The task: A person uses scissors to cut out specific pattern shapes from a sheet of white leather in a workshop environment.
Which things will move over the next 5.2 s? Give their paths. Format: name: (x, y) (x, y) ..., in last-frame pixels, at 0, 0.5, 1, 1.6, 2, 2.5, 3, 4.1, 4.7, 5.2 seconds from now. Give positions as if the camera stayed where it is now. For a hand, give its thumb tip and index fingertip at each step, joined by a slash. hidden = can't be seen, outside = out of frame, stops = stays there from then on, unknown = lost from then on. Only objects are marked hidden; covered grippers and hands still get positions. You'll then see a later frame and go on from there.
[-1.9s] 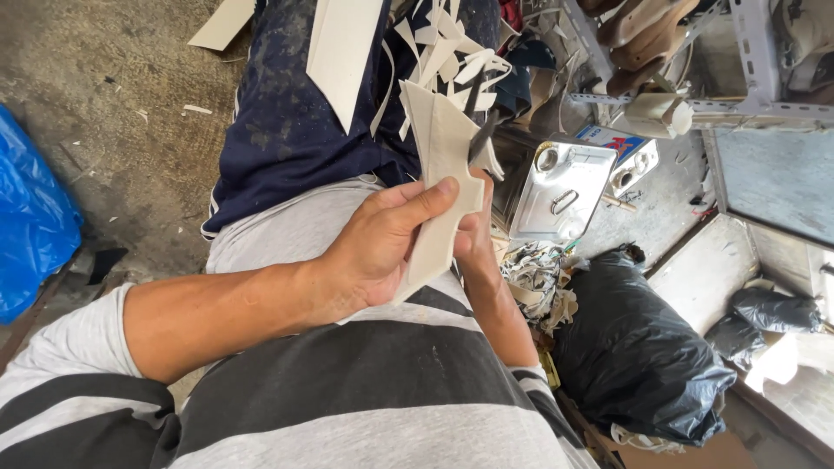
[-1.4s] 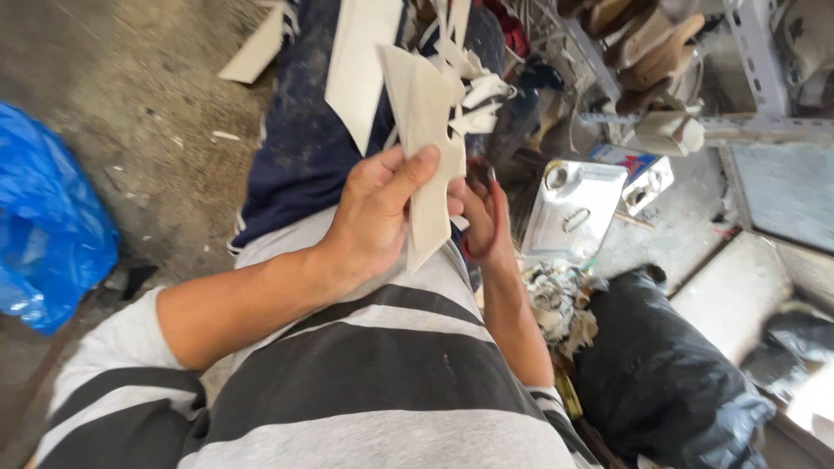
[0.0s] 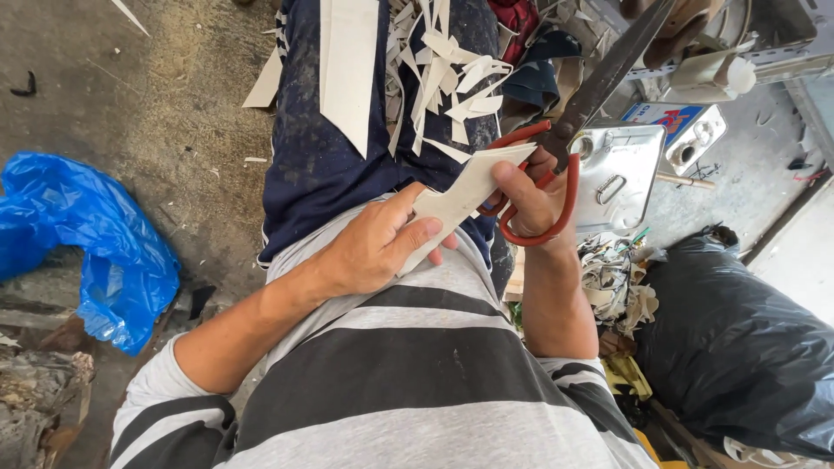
red-handled scissors: (560, 138) (555, 124) (498, 216) (495, 208) (509, 176) (477, 185) (486, 215) (488, 243) (488, 249) (482, 253)
notched white leather piece: (460, 198) (434, 173) (381, 209) (345, 97) (356, 87) (373, 100) (370, 205) (368, 236) (371, 243) (369, 250)
left hand: (443, 222)/(453, 220) (419, 202)/(422, 176) (361, 223)/(393, 207) (355, 103)/(349, 79) (372, 109)/(364, 105) (384, 112)/(351, 86) (359, 218)/(413, 169) (349, 248)/(424, 206) (360, 253)/(429, 218) (353, 257)/(435, 232)
right hand: (490, 170)/(493, 160) (499, 161)/(508, 135) (480, 254)/(474, 231) (473, 246)/(472, 233) (453, 208)/(473, 202) (405, 197)/(430, 191) (470, 243)/(469, 235) (482, 267)/(512, 267) (484, 286)/(504, 280) (481, 284)/(511, 280)

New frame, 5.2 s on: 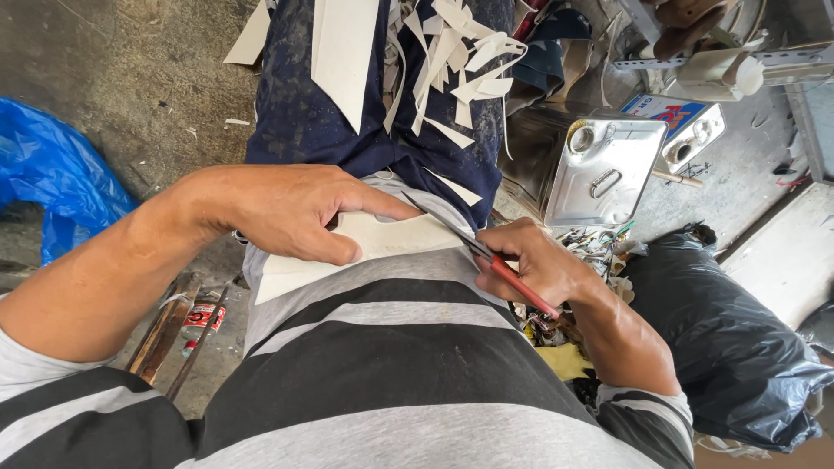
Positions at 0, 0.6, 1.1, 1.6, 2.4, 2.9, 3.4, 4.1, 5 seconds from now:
red-handled scissors: (478, 248) (473, 254) (473, 193) (453, 193) (454, 197) (457, 198) (459, 191) (456, 186) (453, 182)
notched white leather piece: (362, 242) (361, 253) (352, 20) (387, 48) (396, 68) (409, 84) (411, 87) (407, 98) (415, 110)
left hand: (345, 249)/(434, 227) (350, 259)/(428, 233) (370, 30)/outside (414, 58)/(380, 54) (425, 89)/(386, 108) (434, 105)/(401, 116) (433, 104)/(421, 103) (427, 118)/(390, 139) (424, 121)/(423, 133)
right hand: (475, 280)/(506, 278) (458, 275)/(481, 285) (454, 234)/(454, 229) (435, 230)/(432, 219) (425, 221)/(440, 235) (429, 221)/(453, 235) (428, 216)/(449, 230) (427, 217)/(451, 231) (432, 217)/(458, 219)

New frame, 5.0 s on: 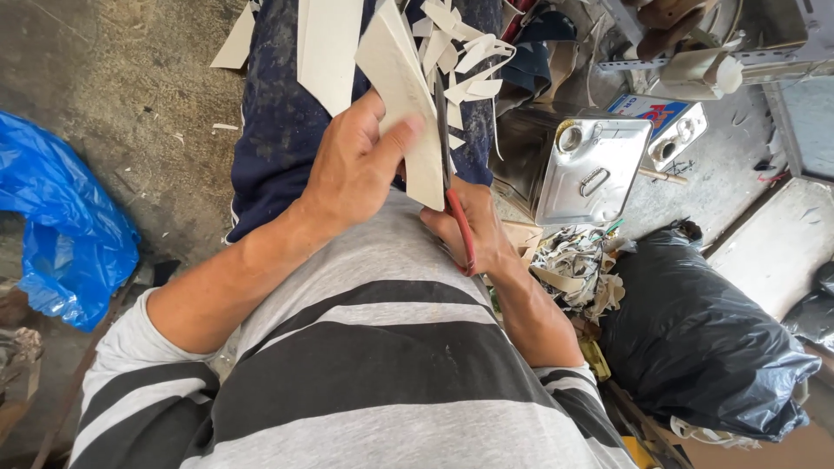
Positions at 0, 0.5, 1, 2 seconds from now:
notched white leather piece: (408, 107) (412, 116) (424, 131) (422, 168)
left hand: (417, 117)/(416, 130) (418, 119)/(421, 123) (428, 128)/(424, 151) (423, 157)/(421, 177)
right hand: (426, 215)/(453, 216) (424, 208)/(461, 220) (420, 207)/(441, 222) (423, 196)/(450, 216)

